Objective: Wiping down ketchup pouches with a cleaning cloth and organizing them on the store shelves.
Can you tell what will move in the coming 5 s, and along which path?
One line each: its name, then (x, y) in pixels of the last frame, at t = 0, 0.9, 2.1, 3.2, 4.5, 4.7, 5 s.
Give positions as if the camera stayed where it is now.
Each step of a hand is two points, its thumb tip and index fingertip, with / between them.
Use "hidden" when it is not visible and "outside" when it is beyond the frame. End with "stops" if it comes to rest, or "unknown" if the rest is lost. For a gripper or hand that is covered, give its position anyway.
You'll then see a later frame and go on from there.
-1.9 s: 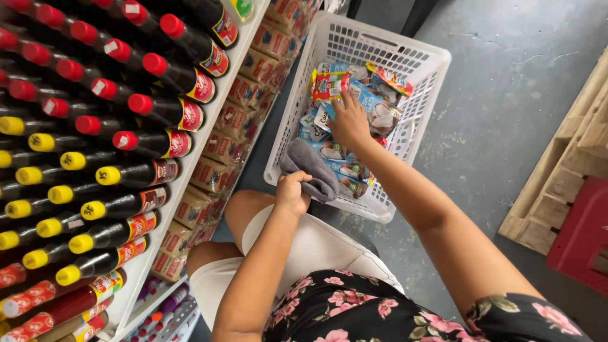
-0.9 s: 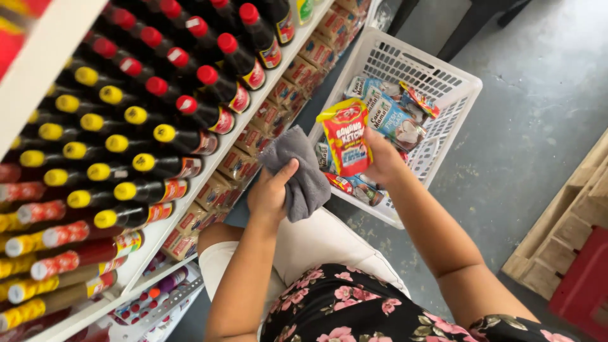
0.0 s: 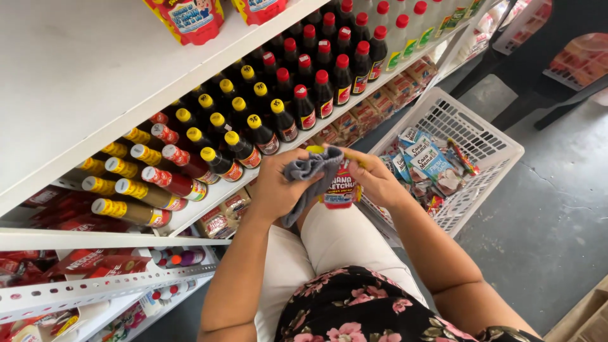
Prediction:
gray cleaning cloth: (312, 175) (320, 183) (269, 160) outside (182, 112) (337, 141) (383, 160)
red and yellow banana ketchup pouch: (339, 179) (363, 151) (312, 145) outside (163, 12) stops
left hand: (322, 177)/(317, 166) (329, 188)/(331, 166) (292, 144)/(285, 146) outside (188, 103)/(151, 95) (345, 145)/(335, 121) (386, 161)/(386, 143)
right hand: (350, 161)/(325, 149) (397, 124)/(364, 121) (331, 114)/(322, 132) (208, 60)/(197, 25) (323, 142)/(327, 114) (397, 151)/(403, 136) (444, 154)/(452, 144)

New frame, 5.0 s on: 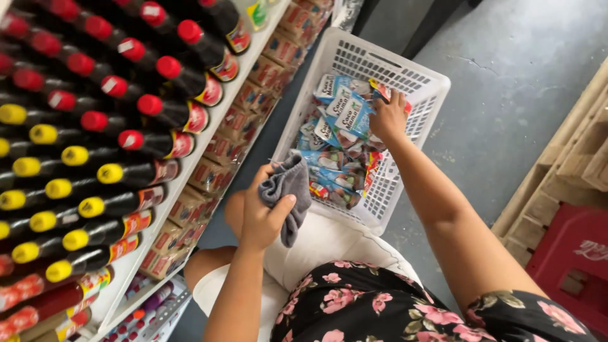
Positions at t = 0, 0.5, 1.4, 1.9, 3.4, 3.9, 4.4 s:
gray cleaning cloth: (288, 193) (296, 174) (300, 168) (245, 225) (197, 250) (136, 321) outside
red and yellow banana ketchup pouch: (389, 95) (378, 84) (311, 141) (293, 165) (204, 220) (203, 272) (174, 302)
left hand: (291, 194)/(285, 169) (293, 173)/(294, 163) (324, 185)/(317, 143) (239, 234)/(235, 202) (215, 233)/(198, 218) (167, 303)/(155, 286) (115, 330)/(118, 332)
right hand: (370, 116)/(375, 102) (374, 91)/(378, 95) (351, 114)/(289, 104) (293, 149)/(276, 126) (212, 259)/(195, 190) (204, 218)/(203, 223) (186, 250)/(192, 249)

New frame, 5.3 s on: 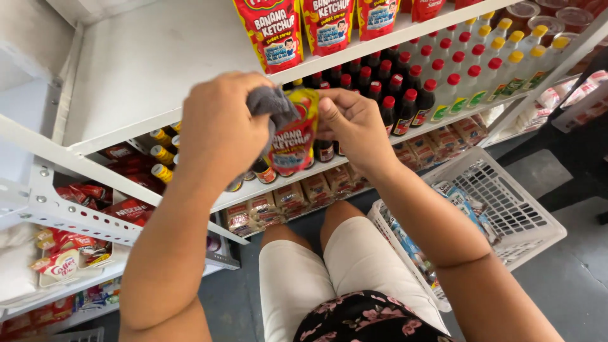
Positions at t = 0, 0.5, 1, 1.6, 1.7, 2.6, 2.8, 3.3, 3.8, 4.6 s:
gray cleaning cloth: (270, 109) (210, 2) outside outside outside outside outside (366, 62) (451, 193) (423, 194)
red and yellow banana ketchup pouch: (294, 131) (237, 12) outside outside outside outside outside hidden hidden hidden
right hand: (324, 100)/(312, 99) (243, 91)/(245, 91) (217, 77)/(209, 43) (214, 78)/(216, 43) (215, 77)/(215, 41) (212, 75)/(215, 32) (209, 66)/(206, 27) (359, 158)/(360, 138) (461, 220)/(464, 214) (405, 238)/(407, 237)

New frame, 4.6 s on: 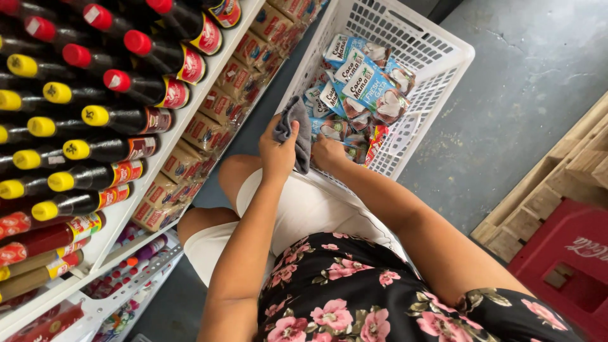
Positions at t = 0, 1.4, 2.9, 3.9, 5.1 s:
gray cleaning cloth: (295, 131) (218, 213) (139, 243) (167, 198) (211, 214)
red and yellow banana ketchup pouch: hidden (278, 168) (245, 130) (241, 168) (210, 174)
left hand: (298, 121)/(293, 116) (221, 196)/(215, 185) (145, 239)/(104, 225) (158, 188)/(133, 177) (218, 210)/(199, 193)
right hand: (317, 153)/(319, 149) (268, 175)/(257, 169) (263, 97)/(219, 89) (240, 128)/(197, 126) (259, 213)/(192, 124)

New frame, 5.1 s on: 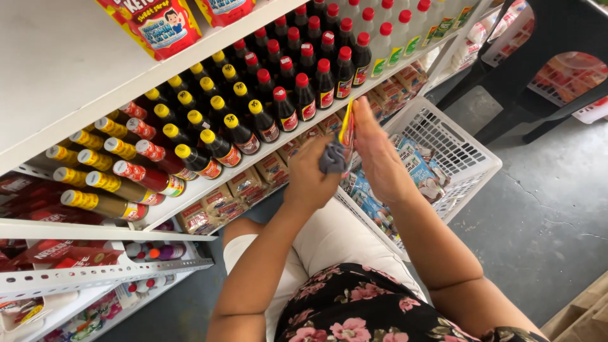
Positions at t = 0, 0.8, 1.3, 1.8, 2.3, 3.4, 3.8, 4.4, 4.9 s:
gray cleaning cloth: (333, 158) (284, 162) (286, 175) (290, 167) (258, 161) outside outside outside outside
red and yellow banana ketchup pouch: (348, 131) (325, 151) (335, 100) (327, 97) (316, 93) outside outside outside outside
left hand: (338, 157)/(334, 141) (305, 144)/(303, 139) (304, 158)/(291, 155) (313, 154)/(286, 136) (287, 160)/(266, 136) unknown
right hand: (397, 135)/(353, 100) (349, 128)/(335, 125) (365, 84)/(340, 82) (362, 83)/(334, 82) (347, 77)/(322, 84) (119, 61)/(116, 53) (44, 36)/(12, 7) (41, 53)/(23, 21) (41, 51)/(25, 21)

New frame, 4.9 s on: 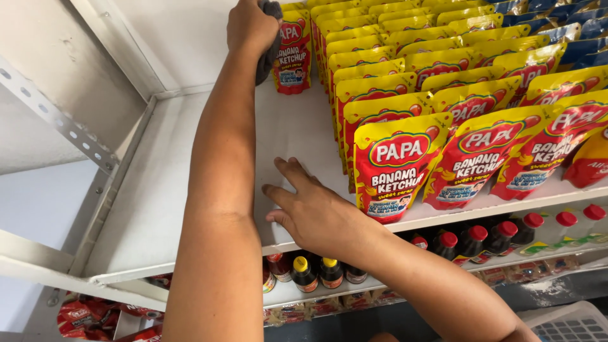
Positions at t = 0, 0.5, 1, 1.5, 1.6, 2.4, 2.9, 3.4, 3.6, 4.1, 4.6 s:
gray cleaning cloth: (269, 43) (244, 64) outside outside outside outside outside outside outside outside outside
left hand: (279, 18)/(263, 3) (272, 21)/(252, 12) outside outside outside outside outside outside outside outside outside
right hand: (268, 219)/(267, 188) (278, 226)/(275, 200) outside outside outside outside outside outside outside outside outside

